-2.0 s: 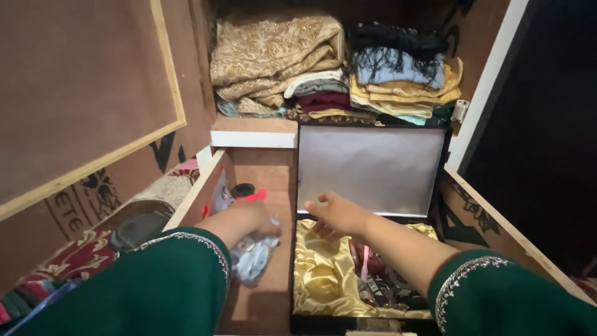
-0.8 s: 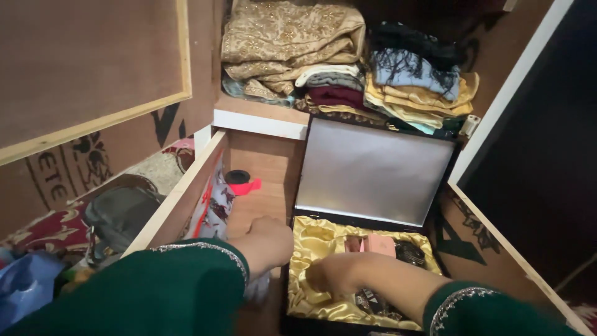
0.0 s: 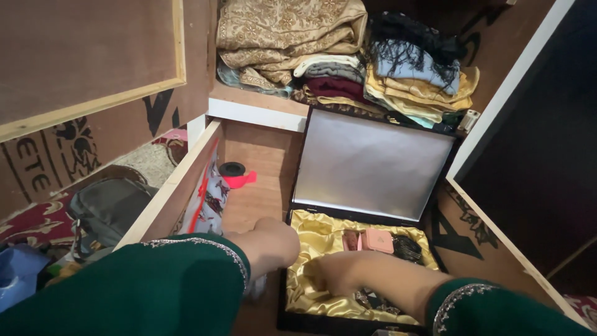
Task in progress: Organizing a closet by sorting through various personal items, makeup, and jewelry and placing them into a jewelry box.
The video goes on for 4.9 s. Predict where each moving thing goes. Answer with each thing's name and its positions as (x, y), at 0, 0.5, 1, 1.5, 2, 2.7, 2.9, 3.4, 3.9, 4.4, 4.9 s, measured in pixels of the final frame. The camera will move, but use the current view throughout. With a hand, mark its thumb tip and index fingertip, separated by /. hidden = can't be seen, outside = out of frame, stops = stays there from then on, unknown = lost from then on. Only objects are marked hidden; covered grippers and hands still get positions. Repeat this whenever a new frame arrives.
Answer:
left hand: (282, 253)/(286, 253) (280, 255)/(285, 256) (280, 260)/(285, 260) (280, 256)/(285, 254) (277, 241)/(279, 246) (339, 191)/(333, 198) (389, 199)/(381, 205) (508, 245)/(496, 235) (547, 283)/(529, 268) (520, 309)/(506, 297) (523, 316)/(506, 300)
right hand: (318, 301)/(321, 290) (326, 273)/(306, 283) (318, 298)/(310, 302) (332, 272)/(313, 282) (329, 258)/(313, 261) (406, 216)/(385, 211) (444, 225)/(427, 219) (544, 250)/(532, 239) outside (511, 311)/(513, 302) outside

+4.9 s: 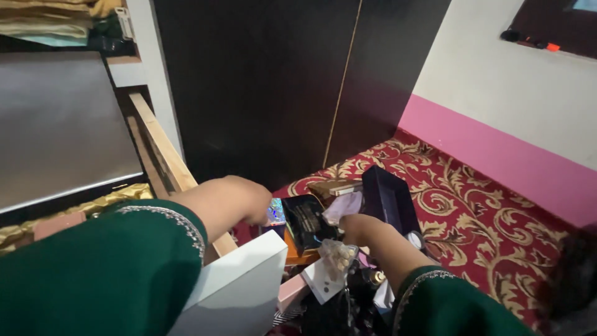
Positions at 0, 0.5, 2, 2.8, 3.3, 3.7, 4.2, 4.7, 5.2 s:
small clear plastic jewelry case: (336, 257) (332, 256) (292, 173) outside outside outside outside outside outside
left hand: (267, 224)/(258, 214) (267, 228)/(256, 217) (246, 175)/(241, 160) outside/(11, 109) outside outside outside outside outside
right hand: (341, 242)/(340, 234) (335, 264)/(340, 246) (283, 177)/(301, 152) outside outside outside outside outside outside

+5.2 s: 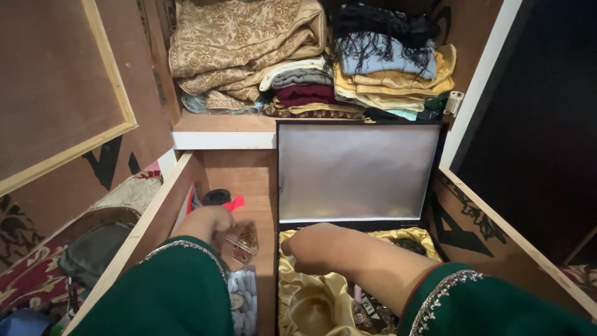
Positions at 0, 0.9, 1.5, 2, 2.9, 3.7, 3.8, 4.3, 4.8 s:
small clear plastic jewelry case: (241, 243) (246, 243) (240, 249) (241, 255) hidden hidden hidden hidden hidden
left hand: (231, 235)/(235, 238) (247, 236)/(242, 227) (252, 235)/(250, 217) (252, 247)/(250, 240) (288, 235)/(285, 222) (473, 243)/(487, 241) (501, 250)/(506, 247) (583, 280)/(578, 268) (532, 311)/(529, 299)
right hand: (302, 266)/(299, 259) (303, 267)/(295, 254) (304, 264)/(299, 254) (304, 264)/(299, 253) (344, 235)/(338, 218) (549, 252)/(531, 232) (579, 259)/(560, 238) outside outside/(579, 335)

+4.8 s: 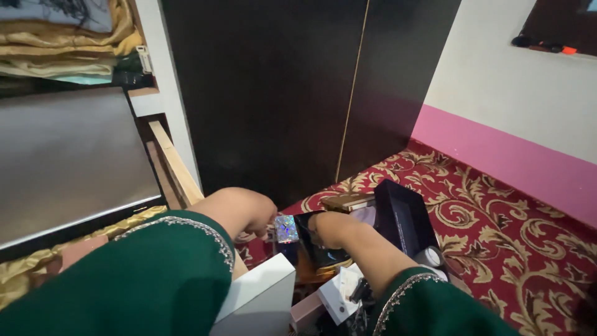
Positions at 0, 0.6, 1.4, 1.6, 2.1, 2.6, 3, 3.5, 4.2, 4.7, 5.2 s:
blue holographic box: (286, 235) (286, 224) (288, 227) (288, 226) (289, 225) (302, 211) (314, 200) (308, 197) (279, 245) (280, 234) (282, 265)
left hand: (263, 239)/(268, 229) (253, 235)/(254, 223) (241, 242)/(246, 227) (250, 229)/(255, 216) (257, 227)/(263, 210) (279, 197)/(268, 173) (297, 192)/(282, 167) (301, 190)/(288, 165) (281, 198)/(277, 180) (277, 229)/(274, 220) (279, 248)/(285, 234)
right hand: (315, 241)/(313, 238) (275, 253)/(280, 244) (279, 261)/(281, 245) (277, 255)/(279, 245) (292, 215)/(292, 209) (312, 184)/(314, 174) (319, 168)/(312, 162) (317, 166)/(311, 160) (278, 236)/(287, 217) (279, 247)/(288, 238) (304, 229)/(312, 231)

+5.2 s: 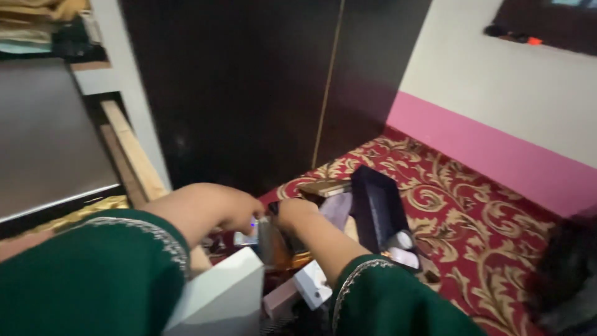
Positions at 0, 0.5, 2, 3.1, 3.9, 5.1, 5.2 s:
small black and silver cosmetic item: hidden hidden (275, 199) (261, 215) (255, 216) stops
dark bottle with gold top: hidden hidden (361, 292) outside hidden hidden hidden
left hand: (252, 236)/(258, 222) (248, 240)/(254, 224) (282, 201)/(281, 186) (267, 217)/(269, 205) (259, 217)/(265, 204) (265, 216)/(265, 208) (265, 216)/(265, 208)
right hand: (278, 216)/(286, 218) (334, 233)/(343, 230) (284, 191)/(283, 200) outside (348, 324)/(350, 319) (333, 312)/(340, 305) (342, 305)/(345, 303)

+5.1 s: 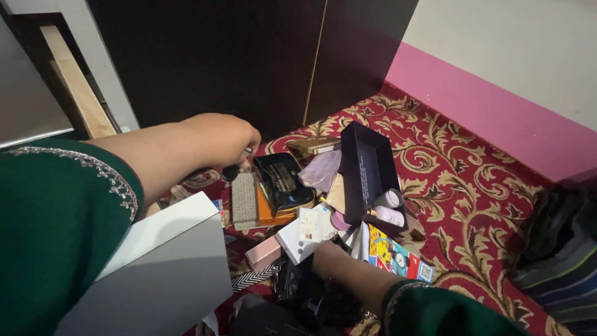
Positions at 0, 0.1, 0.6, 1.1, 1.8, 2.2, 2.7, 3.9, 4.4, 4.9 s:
small black and silver cosmetic item: (235, 167) (234, 166) hidden hidden (246, 127) (249, 128) (248, 127) (211, 1) outside hidden
thin chain necklace: hidden hidden (310, 215) (298, 179) (260, 130) (262, 129) (261, 130) (216, 91) outside outside
round pink container: (340, 220) (340, 220) (340, 220) (340, 220) (340, 220) hidden hidden (255, 134) (87, 64) outside
left hand: (246, 165)/(246, 157) (245, 165)/(246, 157) (255, 150)/(251, 148) (272, 150)/(261, 141) (252, 145)/(248, 148) (254, 144)/(250, 145) (254, 143)/(248, 143) (244, 22)/(240, 30) outside unknown
right hand: (318, 264)/(325, 258) (327, 257)/(330, 256) (323, 210)/(323, 208) (301, 150)/(297, 149) (293, 140)/(284, 136) (331, 222)/(331, 220) (319, 221)/(323, 220) (249, 122)/(253, 124) (113, 43)/(128, 55) outside

